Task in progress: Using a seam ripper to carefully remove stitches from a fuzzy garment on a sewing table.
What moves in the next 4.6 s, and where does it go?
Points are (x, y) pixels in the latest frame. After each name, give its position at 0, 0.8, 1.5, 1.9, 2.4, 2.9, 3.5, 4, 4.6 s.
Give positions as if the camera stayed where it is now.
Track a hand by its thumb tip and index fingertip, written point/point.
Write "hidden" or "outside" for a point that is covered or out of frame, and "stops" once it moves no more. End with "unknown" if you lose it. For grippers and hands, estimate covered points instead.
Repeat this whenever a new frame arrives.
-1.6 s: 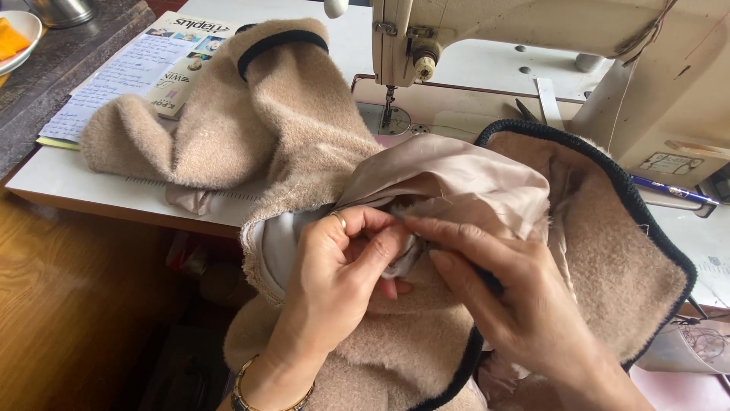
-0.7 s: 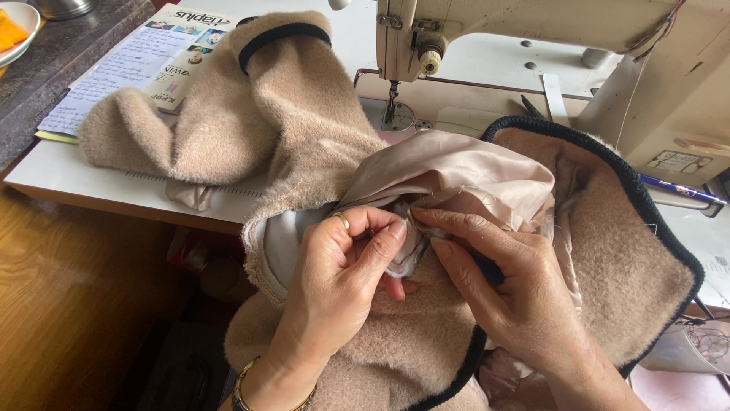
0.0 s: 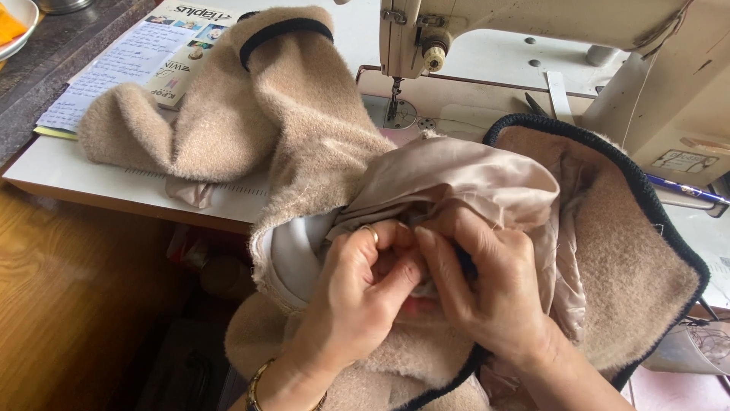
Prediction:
blue-handled seam ripper: (465, 263) (506, 218) (472, 277) (474, 276) (468, 274) (480, 252) (493, 227) (492, 240) (460, 274)
left hand: (428, 258)/(433, 260) (390, 252)/(396, 263) (397, 230)/(405, 247) (395, 232)/(401, 248) (401, 240)/(407, 250) (425, 258)/(439, 264) (376, 254)/(383, 262) (406, 246)/(391, 260) (386, 230)/(395, 246)
right hand: (427, 233)/(428, 249) (460, 216)/(465, 210) (431, 257)/(407, 217) (435, 254)/(408, 220) (438, 245)/(411, 225) (426, 216)/(433, 254) (440, 224)/(450, 217) (472, 241)/(440, 209) (419, 260)/(400, 223)

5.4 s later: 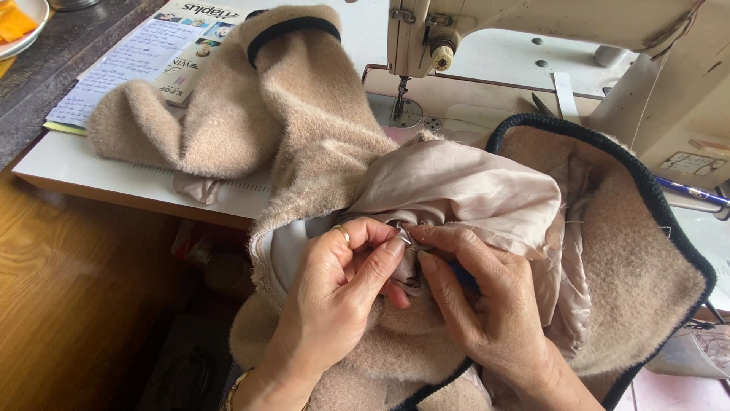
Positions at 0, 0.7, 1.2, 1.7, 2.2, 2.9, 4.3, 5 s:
blue-handled seam ripper: (461, 273) (469, 254) (500, 243) (479, 299) (474, 284) (465, 283) (502, 273) (460, 289)
left hand: (400, 243)/(404, 254) (387, 251)/(390, 266) (382, 272)/(391, 262) (400, 247)/(404, 264) (397, 246)/(403, 264) (406, 256)/(412, 266) (409, 262)/(404, 269) (394, 256)/(398, 271)
right hand: (427, 258)/(414, 233) (425, 256)/(418, 221) (458, 238)/(452, 217) (438, 278)/(412, 241) (434, 266)/(412, 234) (429, 261)/(414, 251) (484, 286)/(450, 241) (426, 278)/(410, 241)

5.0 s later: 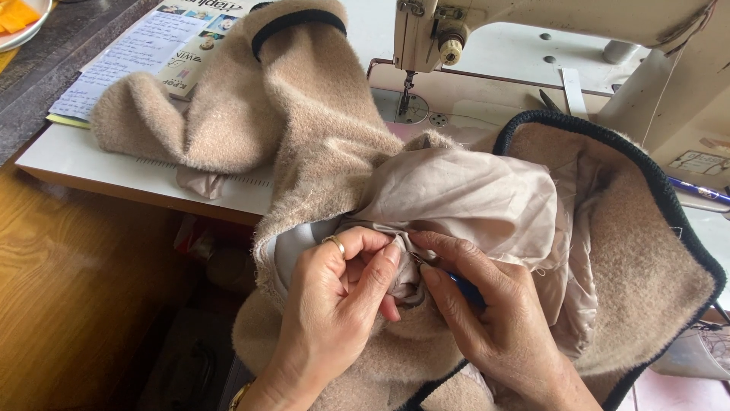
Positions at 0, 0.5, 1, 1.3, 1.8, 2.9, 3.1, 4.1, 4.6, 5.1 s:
beige fuzzy coat with satin lining: (406, 188) (407, 188) (403, 192) (406, 192) (401, 198) (397, 203) (396, 204) (399, 210) (399, 206) (391, 214)
blue-handled seam ripper: (463, 285) (466, 288) (414, 243) (461, 266) (482, 273) (457, 300) (457, 302) (443, 273) (473, 255) (478, 336)
left hand: (396, 251)/(400, 267) (406, 254)/(408, 267) (410, 272)/(417, 273) (394, 279)/(397, 282) (373, 295)/(387, 286) (387, 275)/(389, 287) (389, 278)/(392, 287) (383, 285)/(390, 281) (369, 316)/(369, 313) (383, 293)/(380, 300)
right hand: (429, 274)/(413, 237) (433, 264)/(410, 248) (422, 245)/(418, 272) (419, 262)/(422, 259) (445, 271)/(432, 243) (421, 290)/(401, 261) (422, 288)/(406, 239) (403, 273)/(392, 254) (430, 258)/(433, 247) (430, 324)/(393, 297)

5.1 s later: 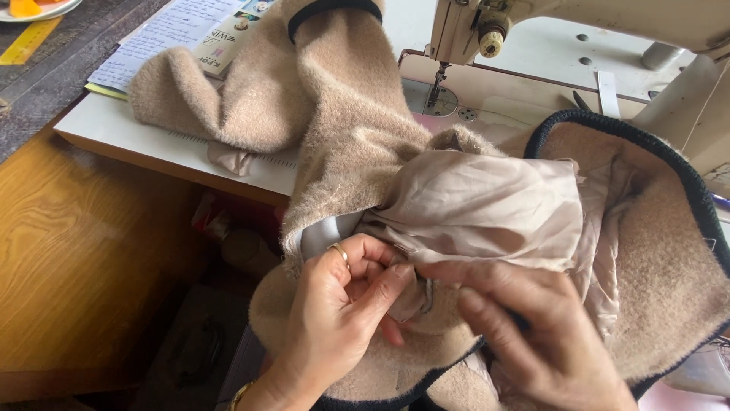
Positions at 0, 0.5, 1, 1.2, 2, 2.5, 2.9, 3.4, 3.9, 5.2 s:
blue-handled seam ripper: (506, 314) (476, 291) (475, 289) (473, 287) (474, 263) (487, 247) (489, 253) (480, 270) (470, 289) (469, 288)
left hand: (411, 271)/(406, 278) (405, 267)/(410, 274) (406, 268)/(408, 276) (407, 270)/(408, 279) (399, 279)/(399, 284) (386, 296)/(379, 301) (406, 285)/(402, 285) (411, 269)/(401, 278) (397, 266)/(399, 277) (398, 272)/(397, 278)
right hand: (459, 300)/(422, 273) (439, 277)/(415, 244) (434, 276)/(414, 246) (435, 275)/(413, 250) (427, 272)/(421, 242) (441, 246)/(441, 235) (445, 251)/(443, 240) (432, 309)/(392, 271) (431, 277)/(404, 243) (426, 275)/(398, 250)

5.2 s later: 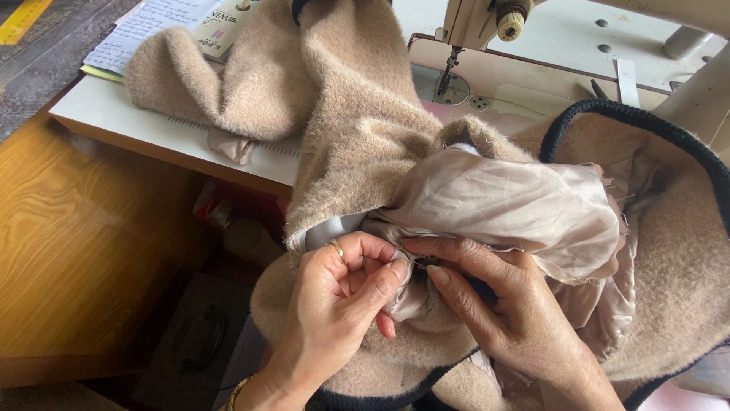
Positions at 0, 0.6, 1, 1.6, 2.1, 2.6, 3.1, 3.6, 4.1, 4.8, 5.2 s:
beige fuzzy coat with satin lining: (433, 191) (432, 191) (431, 191) (431, 191) (430, 190) (435, 181) (433, 176) (429, 182) (446, 175) (611, 145) (538, 138)
blue-handled seam ripper: (479, 287) (476, 285) (475, 285) (473, 285) (470, 266) (484, 245) (509, 240) (434, 241) (521, 222) outside (548, 205)
left hand: (404, 267)/(403, 274) (404, 268)/(402, 275) (403, 269)/(401, 274) (404, 269)/(406, 271) (397, 265)/(400, 271) (405, 289)/(402, 295) (357, 252)/(373, 219) (366, 257)/(365, 216) (402, 277)/(412, 263) (520, 217)/(565, 180) (464, 134)/(466, 131)
right hand: (433, 271)/(405, 245) (430, 274)/(405, 247) (431, 274)/(405, 248) (429, 275)/(407, 249) (431, 268)/(424, 266) (443, 239)/(448, 236) (462, 239)/(465, 237) (410, 253)/(433, 234) (480, 248)/(486, 239) (577, 256)/(610, 219) (514, 185)/(523, 189)

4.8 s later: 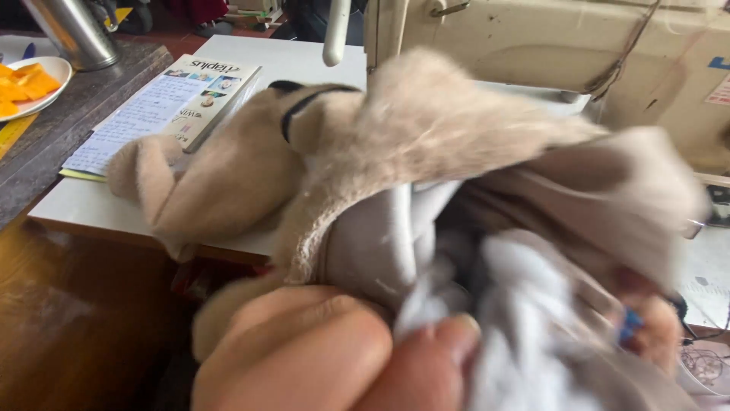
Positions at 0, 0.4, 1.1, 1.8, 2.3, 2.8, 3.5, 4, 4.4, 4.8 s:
beige fuzzy coat with satin lining: (479, 211) (451, 204) (455, 211) (440, 207) (439, 208) (439, 210) (437, 210) (434, 210) stops
blue-handled seam ripper: (628, 324) (469, 255) (463, 248) (470, 254) (477, 246) (487, 312) (480, 300) stops
left hand: (370, 274)/(397, 249) (397, 206)/(397, 204) (402, 262)/(394, 261) (423, 252)/(399, 271) (417, 258)/(400, 269) (422, 241)/(413, 254) (417, 243)/(421, 256) (418, 250)/(421, 256) (416, 255)/(418, 258) (415, 253)/(415, 261)
right hand: (503, 295)/(524, 260) (440, 242)/(449, 244) (448, 244)/(444, 242) (446, 252)/(446, 249) (452, 241)/(450, 245) (451, 281)/(423, 257) (444, 269)/(434, 240) (441, 268)/(432, 242) (437, 269)/(431, 245) (436, 271)/(430, 248)

